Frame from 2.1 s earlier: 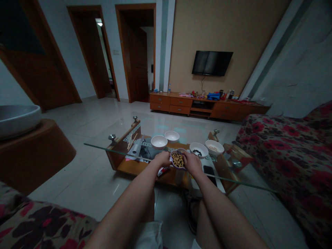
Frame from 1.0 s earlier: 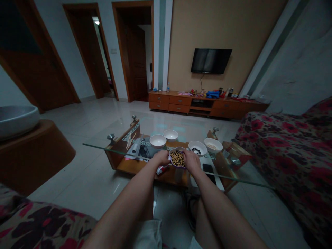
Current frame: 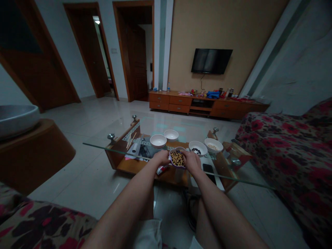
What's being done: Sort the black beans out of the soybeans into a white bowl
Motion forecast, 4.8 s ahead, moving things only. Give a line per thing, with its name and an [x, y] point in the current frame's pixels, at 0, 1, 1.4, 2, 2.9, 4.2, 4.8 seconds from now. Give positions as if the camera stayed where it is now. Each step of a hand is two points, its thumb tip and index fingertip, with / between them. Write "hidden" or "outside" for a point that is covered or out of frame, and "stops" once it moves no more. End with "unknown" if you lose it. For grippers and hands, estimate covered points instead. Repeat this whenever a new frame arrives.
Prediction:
small purple-handled tweezers: [181, 153] [181, 153] [182, 154] [199, 148] [192, 155] [186, 156] [183, 154]
right hand: [184, 154]/[181, 153] [184, 155]/[183, 154] [183, 154]/[182, 154] [202, 152]/[201, 150] [193, 156]/[192, 155] [187, 158]/[185, 157] [186, 155]/[185, 155]

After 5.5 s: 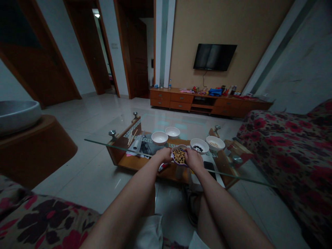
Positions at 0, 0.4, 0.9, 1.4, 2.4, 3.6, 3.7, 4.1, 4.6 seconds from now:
small purple-handled tweezers: [184, 151] [185, 150] [195, 147] [201, 147] [197, 148] [191, 152] [191, 153] [185, 154] [186, 155]
right hand: [186, 153]/[185, 151] [188, 152]/[186, 150] [198, 149]/[197, 147] [204, 150]/[204, 149] [199, 151]/[198, 149] [191, 153]/[190, 154] [192, 153]/[192, 155] [187, 156]/[186, 158] [187, 157]/[186, 159]

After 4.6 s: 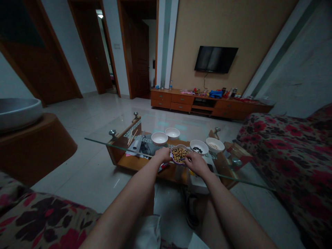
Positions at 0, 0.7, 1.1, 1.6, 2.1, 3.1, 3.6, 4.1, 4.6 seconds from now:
small purple-handled tweezers: [186, 156] [186, 154] [186, 155] [191, 152] [190, 151] [185, 155] [184, 156] [189, 151] [187, 154]
right hand: [186, 158]/[185, 160] [187, 156]/[186, 157] [187, 157]/[186, 158] [192, 154]/[193, 156] [191, 153]/[190, 156] [186, 156]/[185, 158] [186, 157]/[185, 159] [191, 152]/[190, 154] [189, 156]/[189, 155]

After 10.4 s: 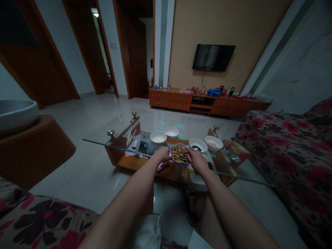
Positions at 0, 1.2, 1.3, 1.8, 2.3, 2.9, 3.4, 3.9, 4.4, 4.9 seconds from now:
small purple-handled tweezers: [187, 151] [193, 147] [191, 147] [191, 153] [195, 159] [189, 157] stops
right hand: [188, 155]/[187, 154] [195, 148]/[194, 148] [193, 148]/[192, 148] [195, 155]/[192, 154] [199, 159]/[197, 159] [191, 158]/[189, 157] stops

